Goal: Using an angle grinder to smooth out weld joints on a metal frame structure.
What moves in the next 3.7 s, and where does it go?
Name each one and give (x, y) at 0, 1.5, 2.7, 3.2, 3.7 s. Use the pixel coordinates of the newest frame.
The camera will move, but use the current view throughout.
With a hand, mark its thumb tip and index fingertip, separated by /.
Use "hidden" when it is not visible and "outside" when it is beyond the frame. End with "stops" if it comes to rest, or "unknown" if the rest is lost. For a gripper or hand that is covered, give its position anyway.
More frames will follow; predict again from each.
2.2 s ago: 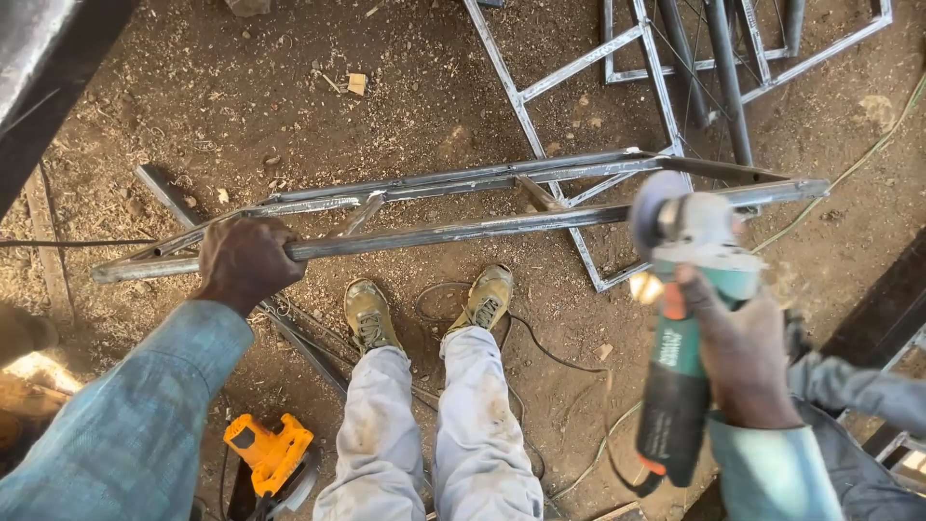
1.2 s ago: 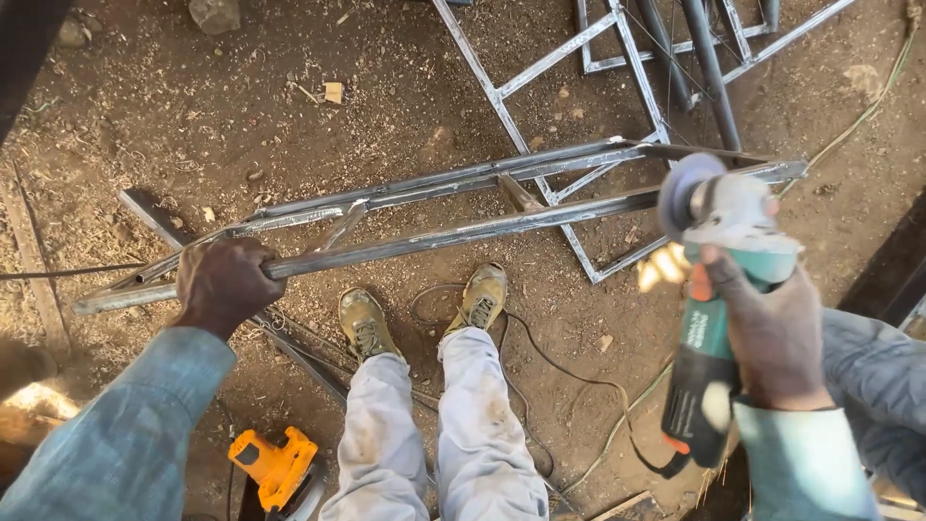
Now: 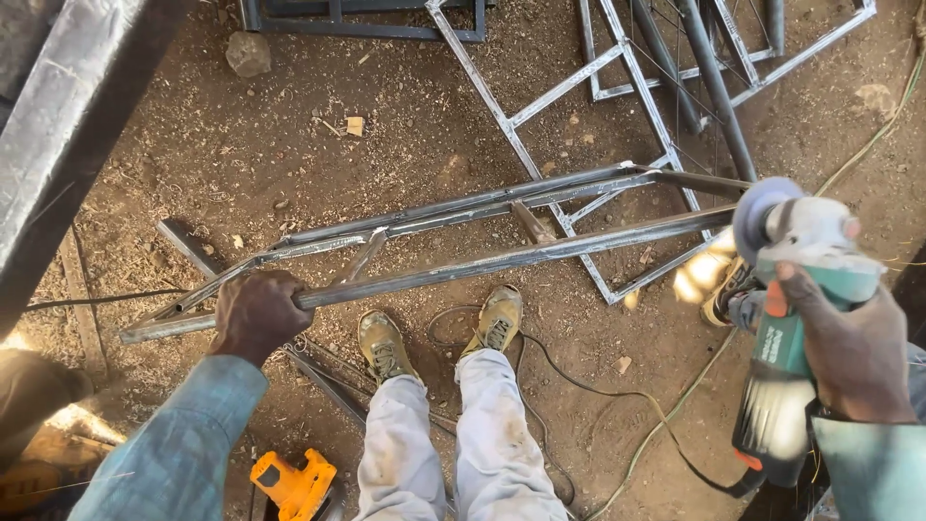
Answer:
teal and silver angle grinder with purple disc: (803, 311) (851, 321) (660, 327) (854, 309) (675, 335)
left hand: (297, 297)/(300, 299) (299, 293)/(296, 299) (296, 295)/(294, 316) (306, 298)/(301, 321) (307, 312)/(308, 316)
right hand: (782, 270)/(800, 264) (800, 274)/(817, 265) (602, 307)/(649, 293) (809, 252)/(827, 247) (621, 317)/(676, 303)

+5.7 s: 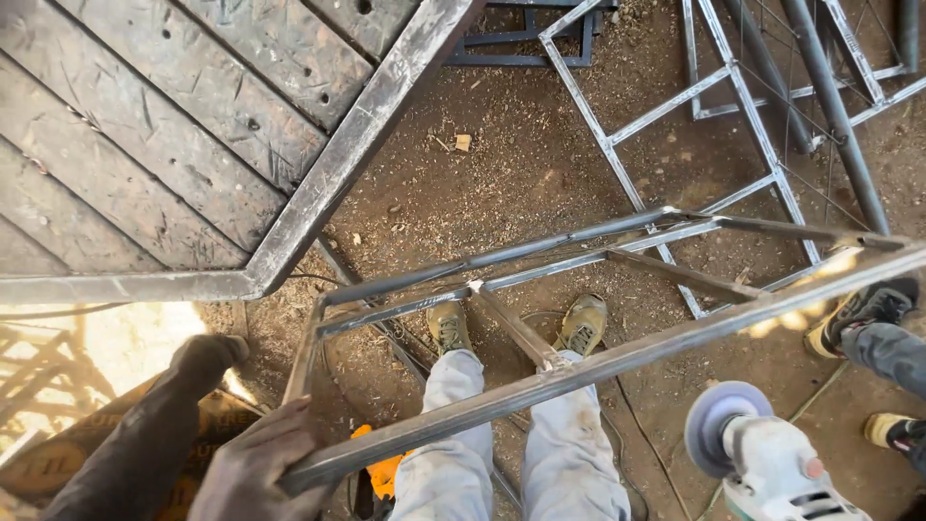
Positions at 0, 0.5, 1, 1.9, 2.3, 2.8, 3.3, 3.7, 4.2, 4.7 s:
teal and silver angle grinder with purple disc: hidden hidden (720, 465) (651, 387) (630, 358) (607, 339) (608, 312) (617, 244) (750, 156) (876, 194)
long narrow welded steel frame: (579, 318) (432, 311) (457, 333) (365, 255) (330, 207) (310, 195) (299, 175) (276, 158) (356, 155) (378, 221)
left hand: (342, 464)/(331, 461) (225, 356)/(227, 361) outside outside outside outside outside outside outside/(106, 269) (144, 213)/(240, 291)

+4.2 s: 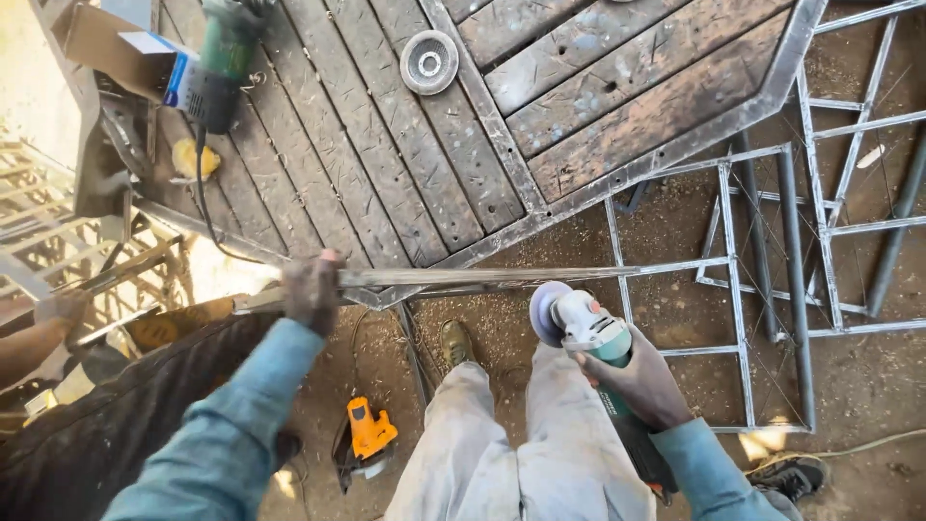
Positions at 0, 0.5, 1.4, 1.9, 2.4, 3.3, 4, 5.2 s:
teal and silver angle grinder with purple disc: (605, 355) (611, 387) (525, 376) (516, 389) (535, 383) (576, 367) (540, 374) (542, 383)
long narrow welded steel frame: (463, 278) (464, 319) (422, 314) (421, 325) (430, 326) (432, 327) (430, 324) (433, 319)
left hand: (330, 254)/(349, 286) (395, 292)/(405, 323) (374, 290)/(391, 318) (378, 293)/(390, 324) (385, 294)/(398, 323) (386, 295)/(389, 323) (389, 293)/(391, 321) (395, 290)/(400, 317)
right hand: (570, 356)/(593, 337) (563, 393)/(593, 375) (478, 391)/(518, 349) (468, 406)/(512, 354) (491, 397)/(533, 351) (525, 360)/(563, 343) (488, 381)/(529, 341) (486, 391)/(533, 348)

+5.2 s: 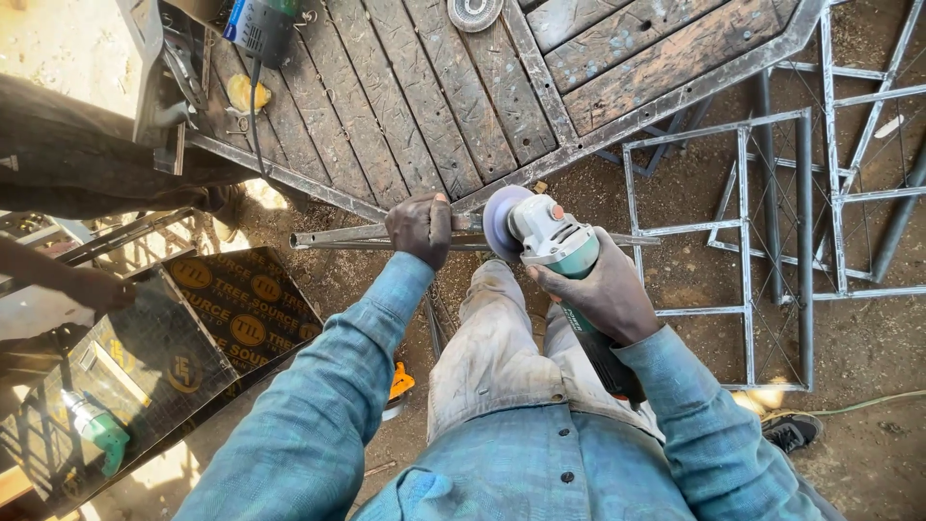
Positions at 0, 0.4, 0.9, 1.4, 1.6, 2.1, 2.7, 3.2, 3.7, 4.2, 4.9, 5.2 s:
teal and silver angle grinder with purple disc: (572, 268) (574, 265) (568, 260) (574, 264) (587, 269) (582, 274) (590, 278) (612, 282) (595, 271) (616, 275) (627, 271) (625, 268)
long narrow welded steel frame: (470, 229) (472, 232) (468, 229) (471, 232) (474, 233) (476, 233) (477, 235) (480, 236) (489, 235) (489, 233) (495, 231) (500, 230)
left hand: (439, 198)/(440, 227) (442, 199)/(441, 226) (441, 197)/(440, 227) (442, 198)/(440, 229) (439, 198)/(437, 230) (434, 203)/(441, 233) (431, 200)/(436, 229) (426, 206)/(436, 233) (427, 205)/(428, 235) (420, 203)/(424, 235) stops
right hand: (524, 270)/(563, 243) (522, 264)/(556, 248) (519, 267)/(546, 249) (526, 267)/(551, 252) (543, 266)/(570, 252) (538, 275)/(579, 253) (545, 275)/(584, 254) (577, 271)/(612, 264) (559, 266)/(596, 250) (584, 266)/(621, 263) (600, 263)/(633, 261) (598, 261)/(631, 259)

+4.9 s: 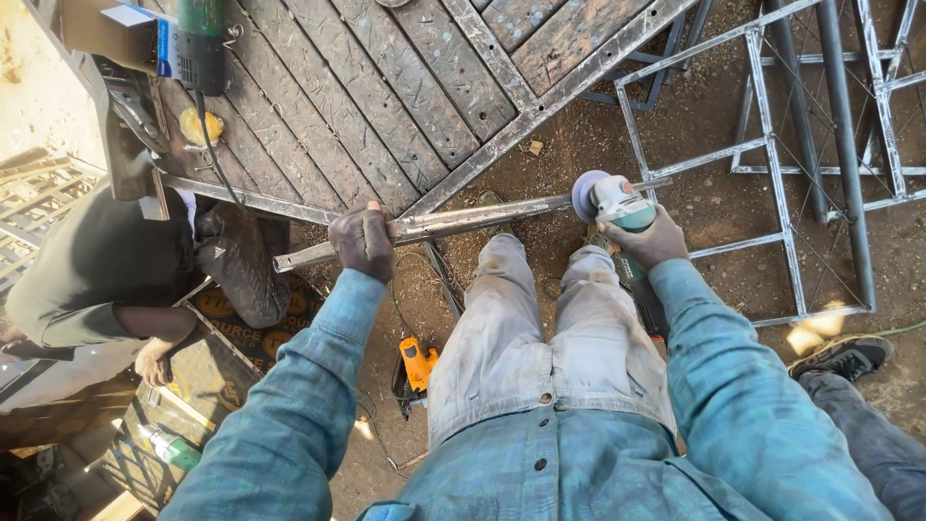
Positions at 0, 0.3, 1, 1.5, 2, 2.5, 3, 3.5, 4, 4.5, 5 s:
teal and silver angle grinder with purple disc: (631, 229) (627, 226) (639, 223) (611, 226) (629, 223) (647, 219) (605, 232) (651, 225) (737, 274) (828, 347) (828, 355)
long narrow welded steel frame: (467, 220) (472, 217) (479, 216) (485, 215) (484, 215) (485, 214) (484, 218) (490, 212) (541, 208) stops
left hand: (374, 207)/(389, 241) (372, 207)/(386, 242) (371, 208)/(382, 244) (370, 210)/(380, 247) (366, 210)/(377, 247) (365, 211)/(377, 245) (368, 214)/(377, 249) (368, 207)/(378, 243) (516, 189)/(521, 213) (493, 230)/(468, 221) (505, 258)/(479, 264)
right hand: (598, 226)/(638, 215) (594, 225)/(634, 214) (607, 218)/(649, 211) (579, 229)/(619, 210) (597, 219)/(635, 211) (621, 213)/(658, 213) (570, 233)/(610, 215) (623, 224)/(659, 216) (700, 255)/(740, 259) (799, 328)/(821, 313) (802, 342)/(827, 324)

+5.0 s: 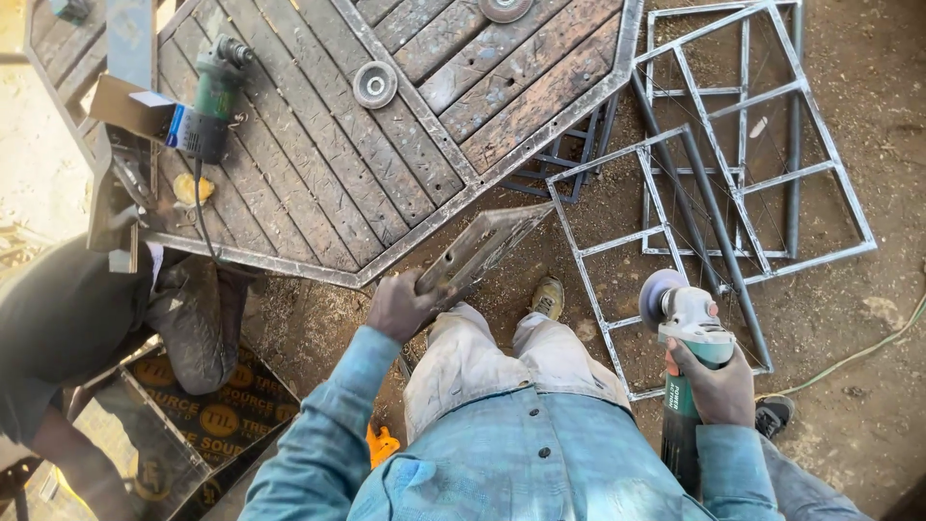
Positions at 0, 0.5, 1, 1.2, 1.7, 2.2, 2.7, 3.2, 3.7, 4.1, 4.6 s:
teal and silver angle grinder with purple disc: (694, 356) (680, 331) (643, 315) (619, 300) (591, 304) (559, 313) (592, 293) (589, 281) (554, 297) (615, 260) (551, 282)
long narrow welded steel frame: (477, 253) (504, 226) (501, 251) (510, 253) (509, 258) (504, 255) (509, 262) (508, 256) (502, 258) (509, 259) (495, 250)
left hand: (450, 288)/(429, 296) (478, 273)/(469, 258) (452, 328)/(439, 315) (458, 331)/(450, 316) (459, 347)/(457, 325) (460, 347)/(455, 325) (459, 345)/(452, 324) (456, 342)/(450, 323) (457, 337)/(449, 321) (452, 340)/(448, 322) (441, 320)/(436, 306)
right hand: (673, 344)/(692, 336) (638, 317)/(675, 315) (600, 306)/(636, 300) (575, 297)/(619, 285) (549, 302)/(600, 290) (523, 323)/(572, 302) (550, 292)/(599, 281) (549, 284)/(597, 270) (510, 298)/(556, 285) (560, 242)/(605, 241) (510, 281)/(549, 270)

